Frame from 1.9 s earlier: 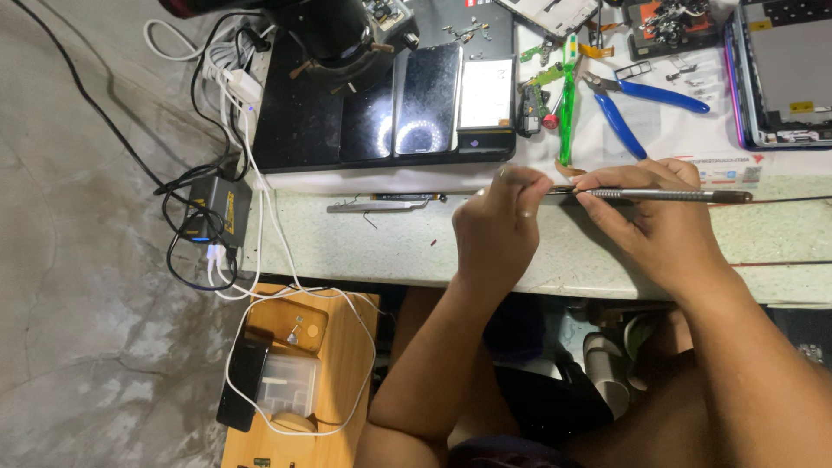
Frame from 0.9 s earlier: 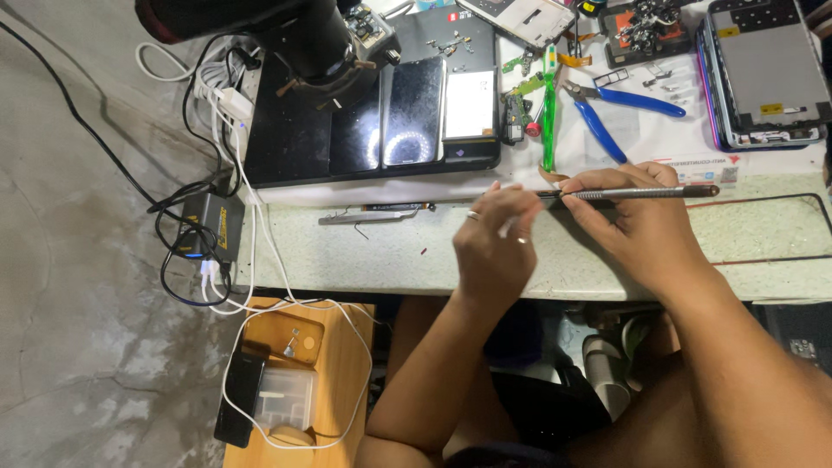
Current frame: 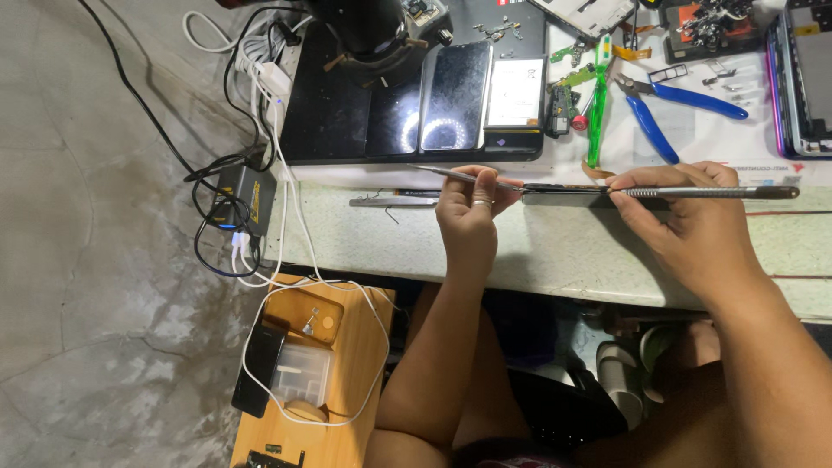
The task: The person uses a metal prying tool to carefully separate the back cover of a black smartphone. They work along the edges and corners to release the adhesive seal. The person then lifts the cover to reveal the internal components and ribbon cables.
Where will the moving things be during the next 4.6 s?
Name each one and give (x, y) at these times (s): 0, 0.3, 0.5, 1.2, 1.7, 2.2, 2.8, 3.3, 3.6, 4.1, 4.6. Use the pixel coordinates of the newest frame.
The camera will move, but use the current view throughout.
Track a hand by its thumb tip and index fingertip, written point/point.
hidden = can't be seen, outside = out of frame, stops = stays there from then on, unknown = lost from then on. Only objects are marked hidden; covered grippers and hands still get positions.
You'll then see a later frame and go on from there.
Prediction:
metal prying tool with ribbed grip: (705, 192) (701, 193) (695, 193) (678, 196) (688, 193) (705, 191) (704, 192) (699, 199) (696, 197) (699, 191) (703, 190)
thin pointed metal tool: (468, 178) (469, 167) (489, 191) (554, 199) (554, 168) (558, 172) (558, 214) (568, 198) (582, 185) (587, 170) (504, 196)
black smartphone: (578, 190) (577, 191) (578, 191) (593, 193) (589, 192) (598, 192) (602, 191) (605, 192) (606, 193) (605, 191) (599, 189)
left hand: (488, 170)/(495, 174) (490, 163)/(497, 166) (515, 184)/(514, 181) (579, 196)/(577, 191) (580, 175)/(575, 171) (584, 178)/(575, 172) (589, 201)/(589, 196) (596, 190)/(590, 188) (601, 189)/(593, 183) (605, 171)/(593, 167) (545, 188)/(547, 185)

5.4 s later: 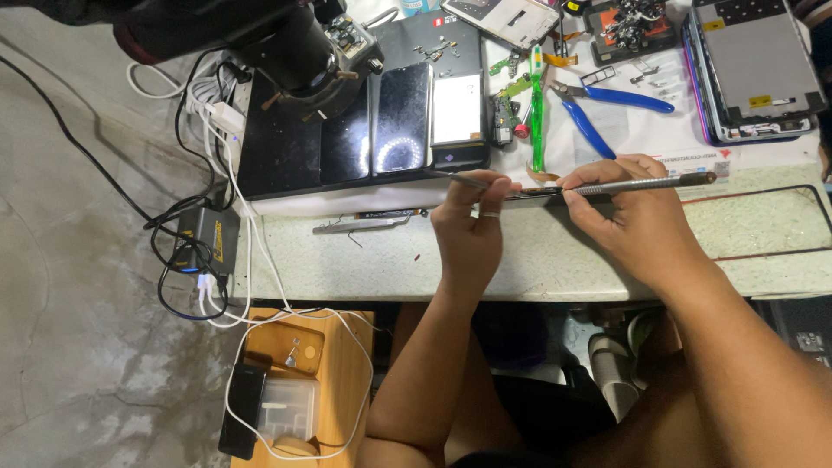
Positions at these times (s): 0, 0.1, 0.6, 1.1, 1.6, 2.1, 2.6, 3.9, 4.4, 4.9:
thin pointed metal tool: (468, 181) (468, 183) (450, 192) (431, 207) (425, 207) (459, 209) (489, 191) (491, 203) (528, 188) (529, 184)
left hand: (506, 180)/(504, 178) (502, 181)/(503, 180) (490, 192)/(482, 185) (465, 196)/(466, 200) (424, 194)/(443, 199) (500, 203)/(485, 195) (514, 191)/(505, 186) (520, 197)/(504, 190) (541, 194)/(534, 183) (550, 188)/(541, 183)

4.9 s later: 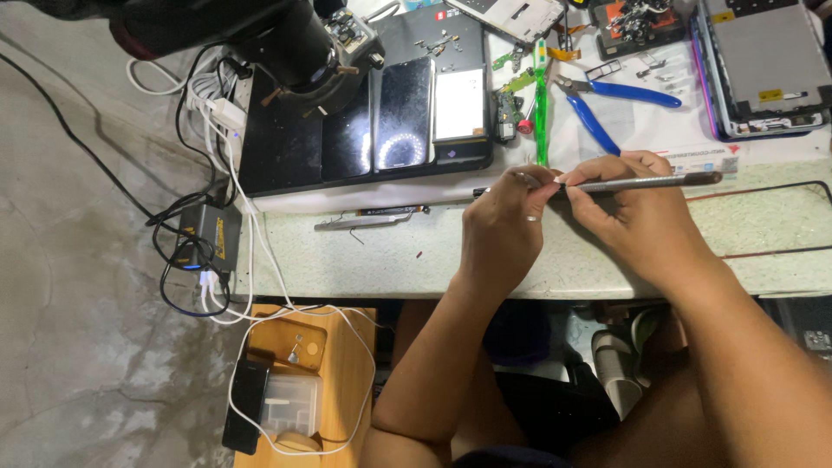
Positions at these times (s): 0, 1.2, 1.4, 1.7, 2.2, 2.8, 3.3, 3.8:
metal prying tool with ribbed grip: (642, 182) (665, 180) (686, 166) (685, 170) (686, 166) (698, 164) (705, 162) (731, 164)
thin pointed metal tool: (530, 179) (524, 173) (527, 175) (524, 180) (560, 175) (561, 159) (559, 143) (555, 151)
black smartphone: (559, 190) (565, 191) (571, 188) (574, 190) (586, 185) (591, 184) (596, 188) (603, 185)
left hand: (552, 184)/(543, 179) (546, 179)/(538, 177) (547, 180)/(538, 179) (550, 184)/(546, 180) (586, 179)/(580, 173) (584, 170)/(573, 164) stops
right hand: (573, 201)/(576, 186) (585, 195)/(589, 181) (602, 185)/(604, 178) (599, 186)/(602, 179) (604, 183)/(608, 173) (616, 181)/(625, 169) (619, 184)/(626, 172) (634, 178)/(644, 170)

